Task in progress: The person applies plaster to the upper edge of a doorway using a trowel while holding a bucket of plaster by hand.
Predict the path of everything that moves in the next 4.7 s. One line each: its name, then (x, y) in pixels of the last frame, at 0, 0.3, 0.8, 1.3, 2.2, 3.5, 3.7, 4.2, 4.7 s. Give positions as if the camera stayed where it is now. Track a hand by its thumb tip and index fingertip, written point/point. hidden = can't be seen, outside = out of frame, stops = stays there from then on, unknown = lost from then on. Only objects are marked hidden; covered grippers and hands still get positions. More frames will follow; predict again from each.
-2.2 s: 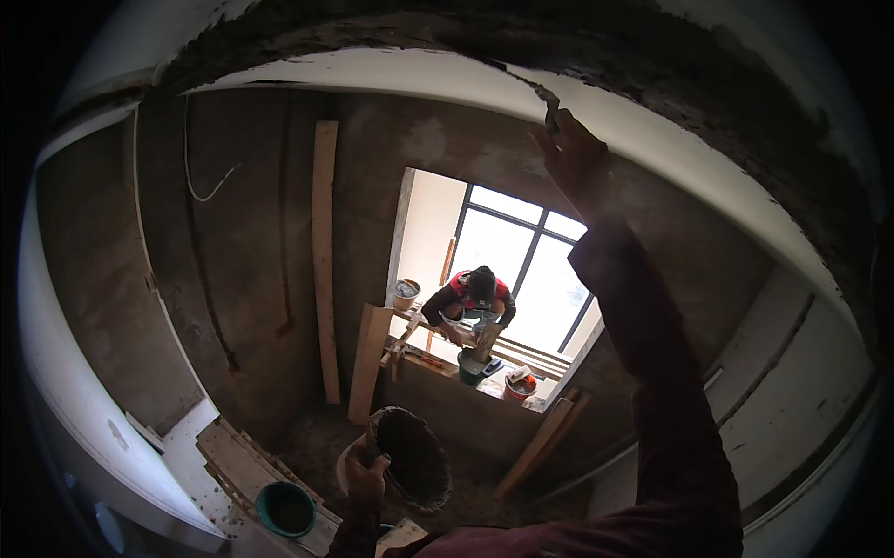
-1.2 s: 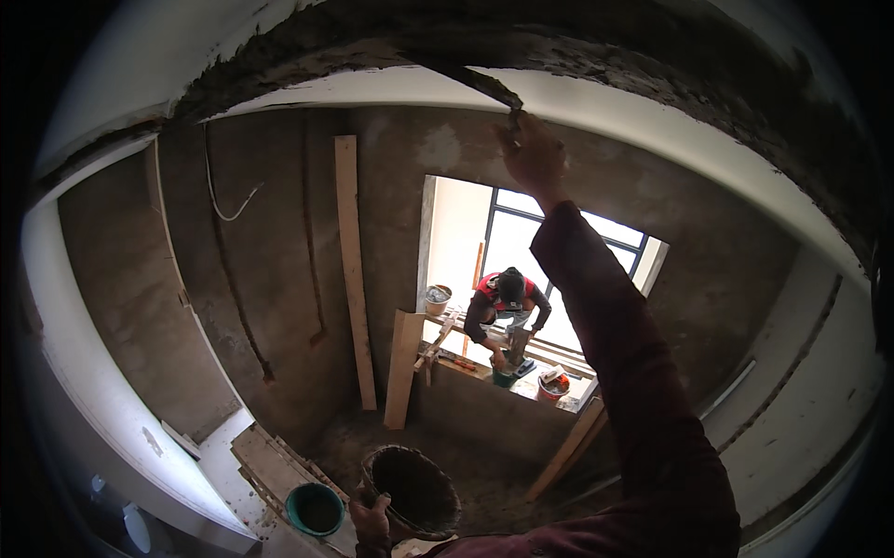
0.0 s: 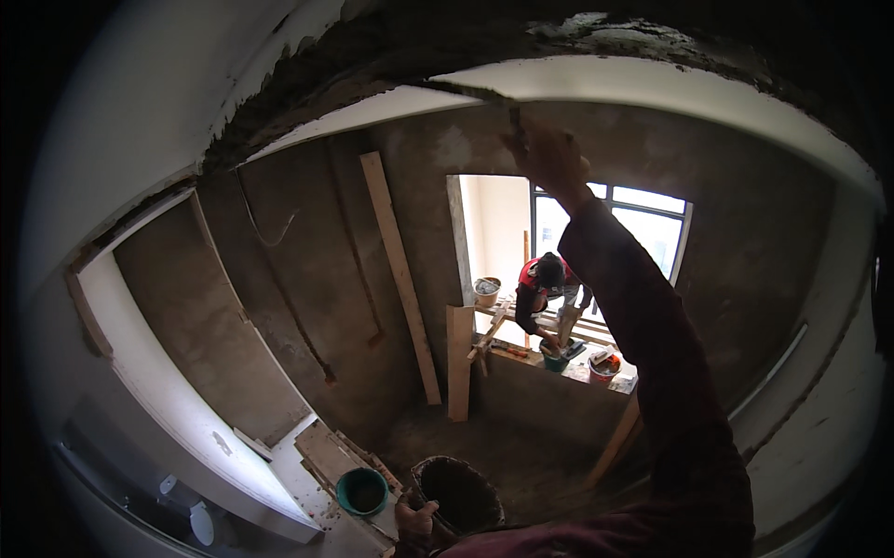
orange plaster bucket: (454, 499) (446, 501) (462, 498) (495, 499) (486, 502) (482, 490) (482, 493) (431, 486) (363, 409)
steel trowel with wooden handle: (479, 93) (548, 87) (511, 485) (510, 485) (500, 482) (499, 496) (495, 496) (486, 488) (382, 360)
left hand: (435, 505)/(424, 496) (428, 510)/(413, 501) (437, 495)/(430, 487) (473, 497)/(470, 477) (446, 520)/(442, 495) (464, 512)/(458, 488) (465, 514)/(458, 492) (394, 501)/(383, 487) (328, 424)/(320, 409)
right hand: (507, 140)/(521, 123) (564, 140)/(575, 132) (542, 511)/(546, 503) (538, 515)/(537, 506) (520, 513)/(519, 499) (519, 510)/(516, 505) (519, 512)/(518, 506) (543, 489)/(530, 477) (470, 346)/(458, 330)

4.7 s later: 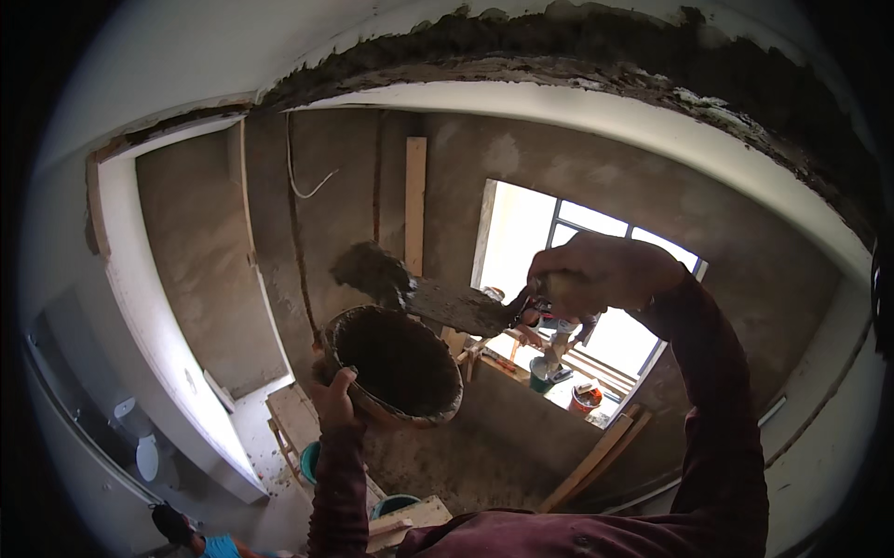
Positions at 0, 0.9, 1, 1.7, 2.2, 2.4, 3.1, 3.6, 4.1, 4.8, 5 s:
orange plaster bucket: (391, 368) (469, 214) (472, 215) (467, 223) (471, 246) (487, 312) (504, 447) (522, 448) (480, 426) (445, 372) (459, 352)
steel trowel with wooden handle: (468, 310) (567, 56) (566, 54) (587, 72) (661, 155) (547, 366) (514, 471) (525, 487) (521, 452) (555, 328) (692, 123)
left hand: (352, 374)/(344, 359) (435, 163)/(439, 155) (439, 161)/(443, 153) (439, 154)/(441, 151) (452, 198)/(455, 195) (480, 283)/(481, 276) (483, 426)/(481, 412) (505, 434)/(502, 416) (435, 415)/(431, 395) (401, 357)/(399, 345) (421, 325)/(421, 313)
right hand: (563, 311)/(545, 299) (652, 100)/(621, 50) (648, 90)/(615, 44) (653, 129)/(642, 94) (692, 250)/(703, 221) (583, 406)/(588, 387) (550, 482)/(549, 468) (567, 502)/(570, 497) (585, 480)/(571, 455) (664, 296)/(636, 277) (754, 180)/(732, 171)

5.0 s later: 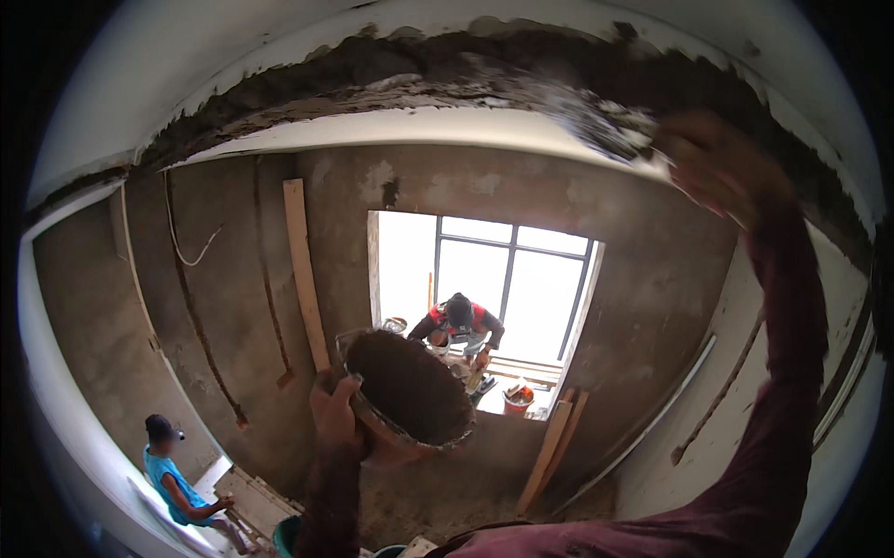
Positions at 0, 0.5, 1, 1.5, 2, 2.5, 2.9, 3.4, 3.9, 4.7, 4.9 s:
orange plaster bucket: (401, 396) (448, 276) (438, 294) (442, 296) (460, 388) (492, 451) (492, 446) (440, 451) (391, 501) (449, 426) (434, 451)
steel trowel with wooden handle: (608, 126) (557, 83) (659, 102) (617, 108) (514, 394) (505, 457) (485, 477) (514, 406) (533, 347) (588, 95) (624, 97)
left hand: (355, 380)/(350, 367) (394, 228)/(399, 226) (404, 243)/(407, 242) (407, 253)/(411, 250) (436, 360)/(437, 352) (471, 438)/(462, 425) (466, 441)/(457, 425) (393, 458)/(375, 438) (375, 497)/(357, 490) (428, 416)/(416, 411) (427, 437)/(416, 431)
right hand: (674, 169)/(648, 164) (628, 148)/(622, 109) (704, 169)/(705, 134) (657, 185)/(669, 168) (557, 411)/(557, 393) (534, 469)/(536, 466) (524, 487)/(530, 482) (576, 419)/(559, 404) (614, 279)/(592, 271) (640, 149)/(643, 124) (675, 144)/(676, 111)

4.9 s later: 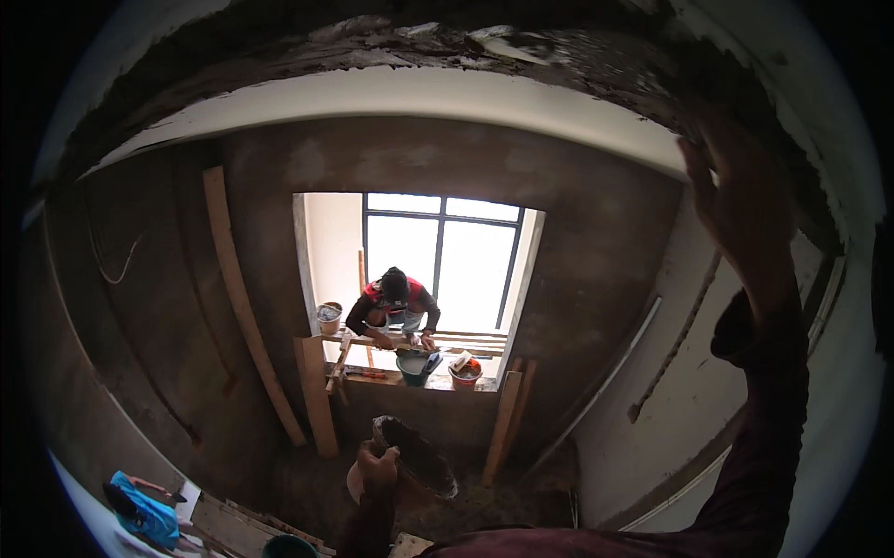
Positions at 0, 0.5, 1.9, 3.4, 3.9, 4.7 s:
orange plaster bucket: (405, 462) (406, 475) (409, 488) (526, 459) (523, 458) (427, 471)
steel trowel with wooden handle: (643, 84) (678, 92) hidden hidden hidden hidden
left hand: (395, 449)/(380, 443) (396, 464)/(381, 460) (386, 480)/(372, 475) (513, 437)/(511, 431) (514, 440)/(510, 429) (407, 432)/(392, 424)
right hand: (695, 146)/(700, 112) (698, 160)/(703, 126) (565, 395)/(564, 381) (512, 496)/(509, 484) (515, 503)/(504, 490) (493, 472)/(484, 461)

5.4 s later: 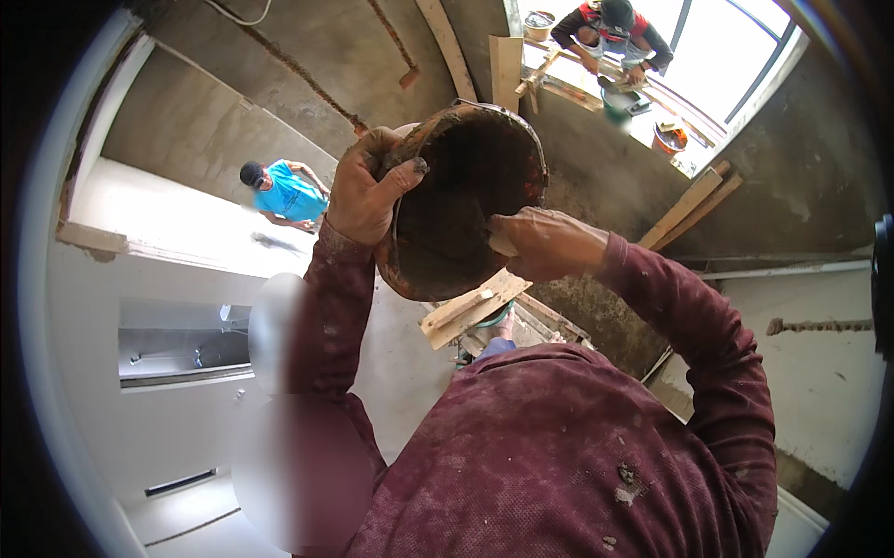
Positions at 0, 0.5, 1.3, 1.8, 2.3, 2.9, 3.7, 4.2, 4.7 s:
orange plaster bucket: (461, 199) (397, 192) (387, 205) (393, 59) (401, 39) (406, 42) (429, 103) (403, 182) (387, 208)
steel trowel with wooden handle: (472, 230) (439, 216) (217, 41) hidden hidden hidden (514, 87) (427, 149) (416, 194)
left hand: (419, 165)/(413, 152) (319, 214)/(320, 203) (354, 203)/(350, 204) (348, 38)/(351, 42) (352, 14)/(359, 19) (355, 13)/(365, 16) (383, 62)/(370, 58) (363, 133)/(362, 135) (329, 170)/(330, 169)
right hand: (516, 259)/(509, 241) (536, 241)/(515, 203) unknown

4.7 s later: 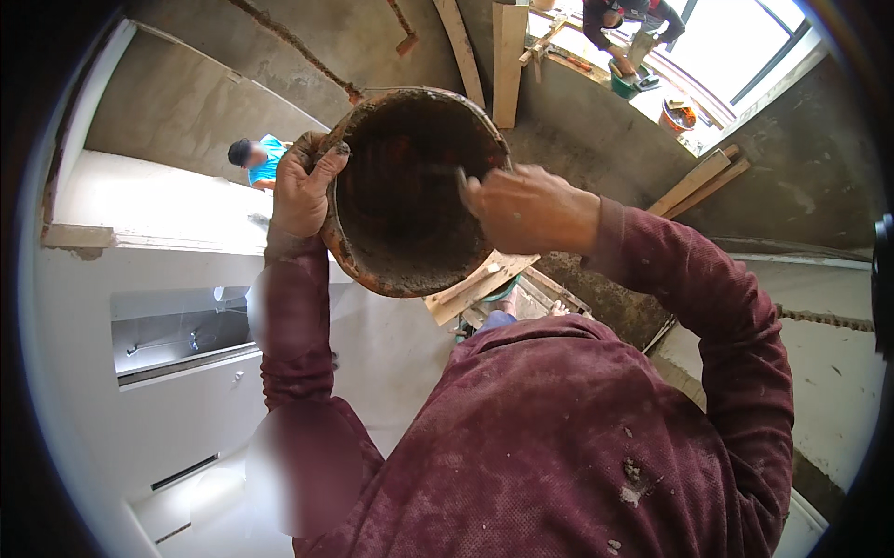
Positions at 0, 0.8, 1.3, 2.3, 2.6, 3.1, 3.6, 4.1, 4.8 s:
orange plaster bucket: (413, 191) (385, 187) (392, 183) (394, 185) (408, 187) (356, 173) (322, 128) (327, 95) outside
steel trowel with wooden handle: (444, 174) (385, 201) (494, 172) (444, 166) (441, 195) (409, 214) (389, 120) (165, 17) hidden
left hand: (344, 148)/(344, 146) (313, 155)/(309, 155) (348, 162)/(338, 167) (339, 161)/(329, 168) (347, 158)/(340, 153) (289, 194)/(282, 194) (256, 161)/(266, 149) (269, 113)/(278, 112) outside
right hand: (491, 221)/(473, 198) (488, 235)/(448, 198) (540, 231)/(537, 208) (478, 201)/(475, 186) (480, 224)/(480, 205) (506, 227)/(477, 195) (527, 134)/(481, 69) unknown

